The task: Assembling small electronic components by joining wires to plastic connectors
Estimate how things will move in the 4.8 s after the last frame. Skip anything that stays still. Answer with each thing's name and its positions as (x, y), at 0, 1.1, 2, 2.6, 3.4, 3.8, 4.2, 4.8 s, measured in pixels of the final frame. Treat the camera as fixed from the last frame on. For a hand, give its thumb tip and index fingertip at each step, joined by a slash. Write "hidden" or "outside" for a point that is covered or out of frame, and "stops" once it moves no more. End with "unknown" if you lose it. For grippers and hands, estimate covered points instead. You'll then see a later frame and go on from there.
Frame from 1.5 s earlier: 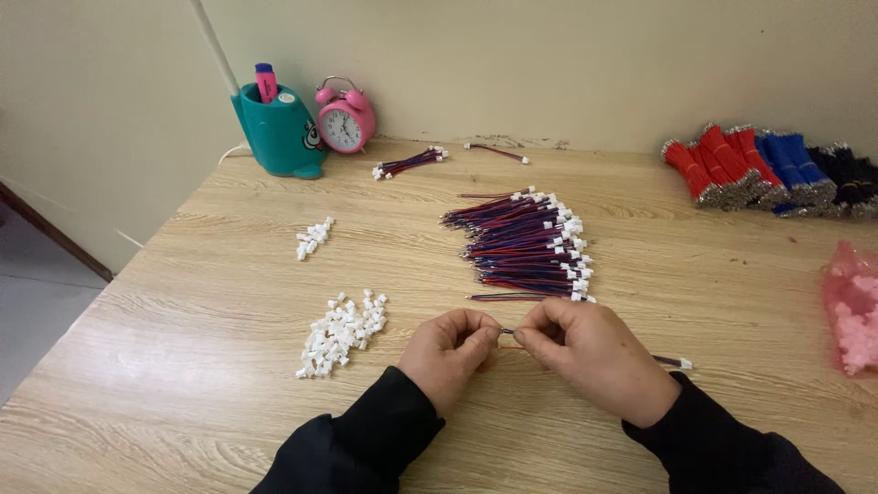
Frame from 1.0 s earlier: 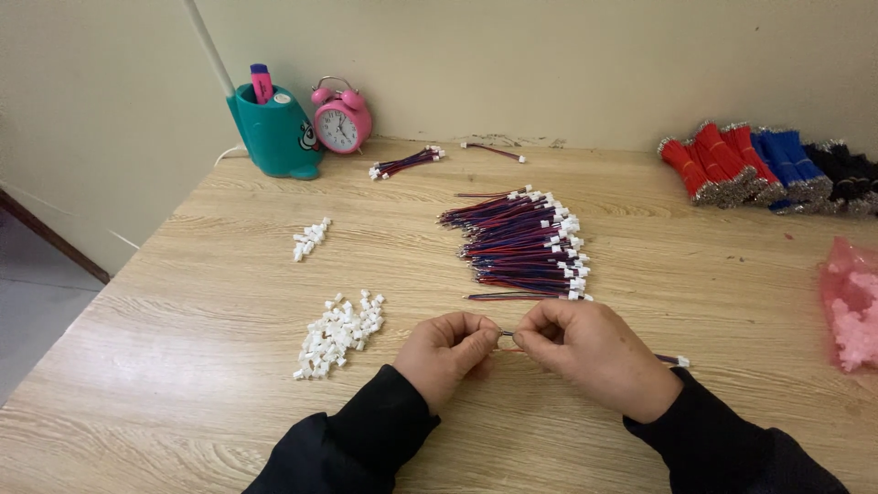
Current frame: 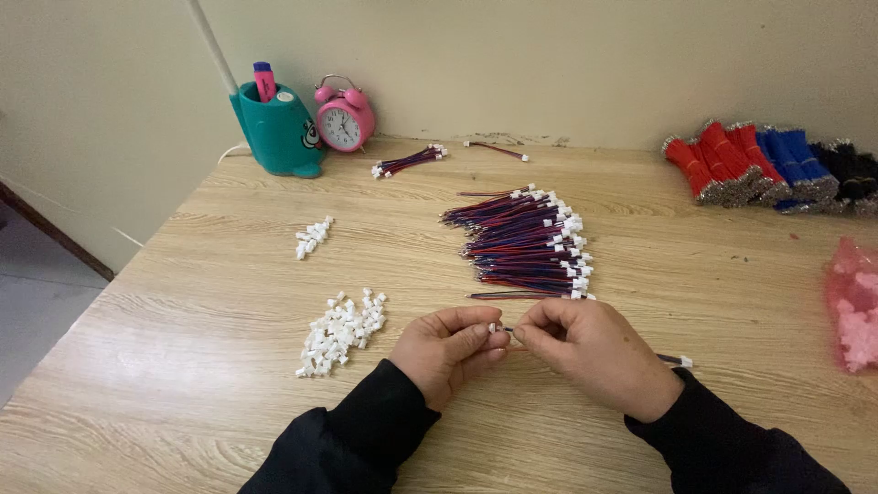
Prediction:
red, blue and black wire set with white plug: (524, 335) (532, 340) (542, 337) (543, 337) (538, 335) (537, 336) (540, 337) (628, 345)
small white plastic connector: (492, 328) (498, 333) (499, 330) (491, 325) (492, 329) (494, 330) (504, 336) (570, 332)
left hand: (487, 327)/(494, 316) (489, 333)/(497, 321) (491, 330)/(495, 319) (484, 325)/(484, 316) (486, 328)/(491, 319) (488, 330)/(493, 321) (492, 331)/(494, 314) (470, 315)/(470, 296)
right hand: (518, 330)/(524, 346) (519, 335)/(528, 348) (513, 331)/(509, 340) (506, 343)/(507, 345) (514, 330)/(524, 341) (512, 330)/(524, 342) (521, 339)/(529, 336) (605, 355)/(619, 343)

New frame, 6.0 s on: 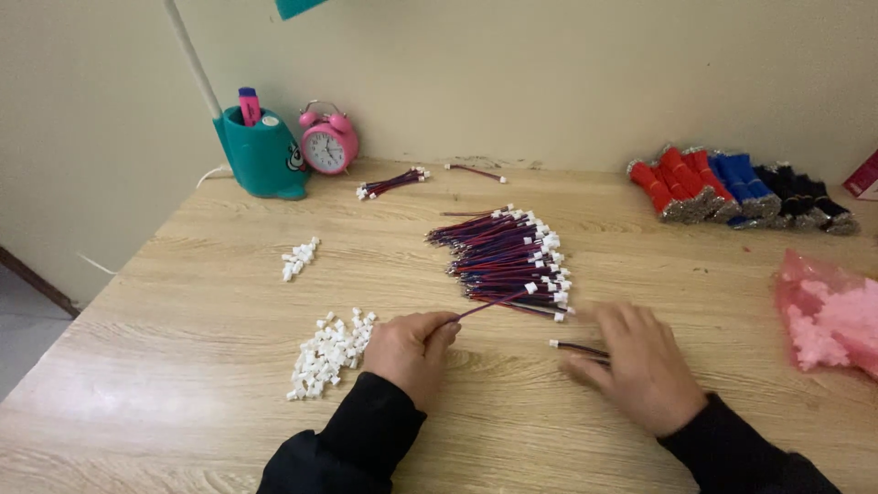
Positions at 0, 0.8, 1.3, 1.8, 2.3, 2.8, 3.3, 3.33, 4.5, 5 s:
red, blue and black wire set with white plug: (601, 353) (647, 353) (674, 354) stops
red, blue and black wire set with white plug: (487, 305) (511, 324) (518, 348) (526, 334) (526, 340) (522, 340) (488, 346) (487, 345) (471, 356) (478, 358)
small white plastic connector: (553, 343) (591, 337) (619, 333) stops
left hand: (454, 326)/(457, 318) (473, 334)/(478, 329) (501, 347)/(500, 336) (458, 334)/(461, 334) (453, 332)/(456, 336) (456, 337)/(455, 347) (460, 336)/(461, 345) (457, 332)/(462, 341) (461, 342)/(461, 346) (348, 295)/(349, 299)
right hand: (562, 363)/(575, 316) (545, 324)/(535, 308) (515, 338)/(507, 340) (555, 306)/(540, 298) (559, 299)/(541, 301) (551, 308)/(539, 294) (472, 345)/(476, 353) stops

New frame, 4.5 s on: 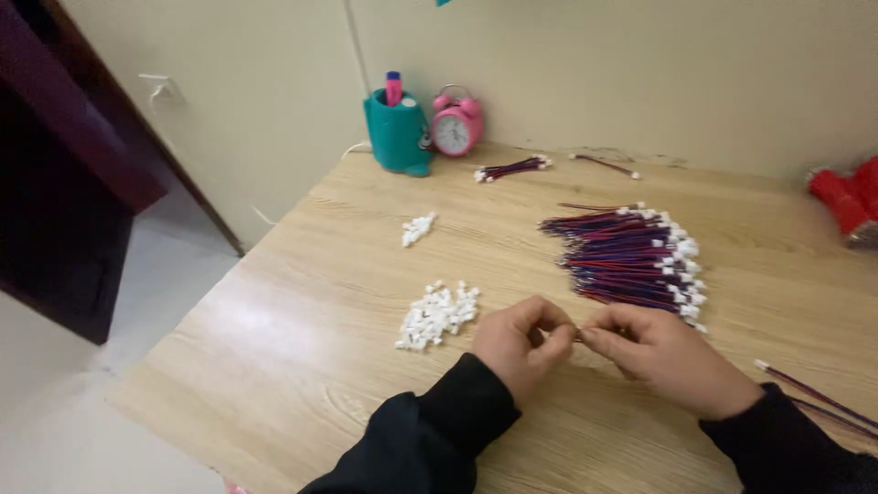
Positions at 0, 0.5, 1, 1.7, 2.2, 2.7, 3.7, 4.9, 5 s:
left hand: (566, 333)/(566, 336) (459, 268)/(459, 273) (485, 286)/(487, 286) (535, 295)/(534, 296) (555, 318)/(565, 308) (567, 323)/(568, 325) (553, 310)/(557, 304) (554, 318)/(563, 313) (554, 318)/(563, 312)
right hand: (582, 333)/(587, 352) (577, 338)/(580, 351) (581, 332)/(587, 345) (582, 329)/(583, 343) (585, 331)/(587, 342) (586, 329)/(590, 342) (594, 331)/(592, 335) (586, 332)/(591, 345) (586, 333)/(592, 347)

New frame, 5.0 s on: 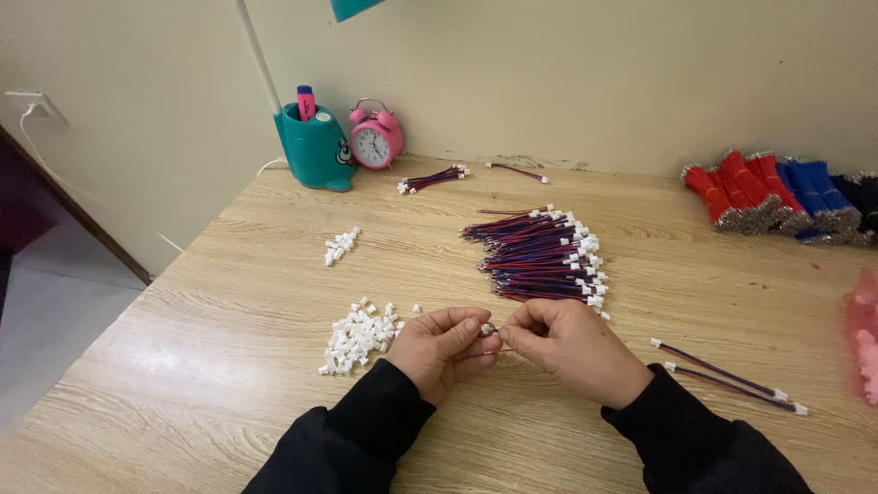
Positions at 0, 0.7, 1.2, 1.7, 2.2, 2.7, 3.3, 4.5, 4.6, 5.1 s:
red, blue and black wire set with white plug: (514, 339) (515, 339) (514, 341) (514, 338) (516, 340) (523, 329) (519, 328) (607, 374) (623, 378) (640, 368)
small white plastic connector: (487, 328) (490, 329) (489, 331) (490, 330) (494, 332) (482, 320) (483, 322) (562, 369) (562, 369) (579, 349)
right hand: (505, 334)/(512, 347) (507, 336)/(510, 339) (507, 339)/(508, 341) (509, 336)/(511, 342) (502, 334)/(508, 346) (496, 334)/(500, 343) (508, 327)/(514, 335) (586, 363)/(604, 351) (609, 346)/(616, 337) (618, 370)/(642, 374)

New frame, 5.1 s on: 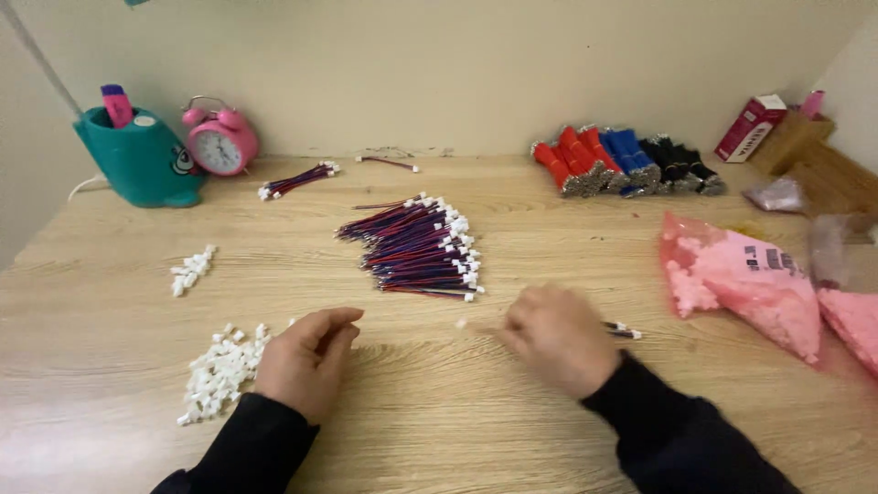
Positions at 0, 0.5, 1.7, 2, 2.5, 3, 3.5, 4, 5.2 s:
red, blue and black wire set with white plug: (505, 331) hidden (583, 351) stops
red, blue and black wire set with white plug: (425, 292) (425, 292) (410, 331) (415, 305) (399, 334) (402, 322) (399, 325) (401, 323) (408, 331)
small white plastic connector: (461, 324) hidden hidden hidden (529, 331) stops
left hand: (350, 330)/(359, 316) (356, 331)/(364, 314) (401, 344)/(408, 341) (369, 324)/(379, 335) (391, 336)/(392, 348) (383, 327)/(383, 328) (379, 326)/(376, 330) (383, 328)/(382, 331) (344, 307)/(339, 303)
right hand: (498, 335)/(518, 334) (478, 301)/(487, 296) (409, 335)/(407, 337) (452, 289)/(453, 302) (397, 336)/(400, 337) (405, 322)/(413, 334) (403, 327)/(400, 330) (405, 327)/(406, 324) (403, 330)/(406, 338)

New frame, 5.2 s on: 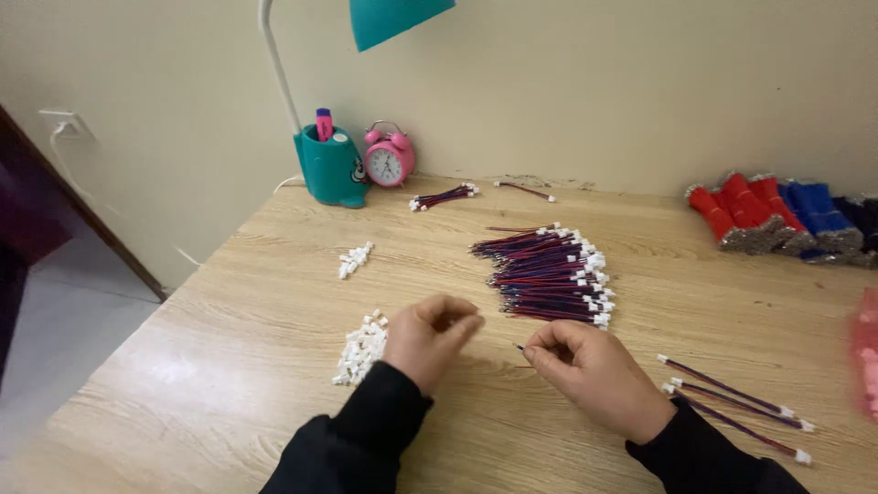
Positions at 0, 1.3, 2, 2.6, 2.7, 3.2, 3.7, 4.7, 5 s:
left hand: (475, 319)/(471, 314) (503, 349)/(512, 342) (509, 350)/(515, 347) (511, 351)/(517, 347) (510, 349)/(516, 344) (516, 354)/(516, 350) (503, 345)/(509, 341) (497, 342)/(497, 327) (500, 344)/(500, 330)

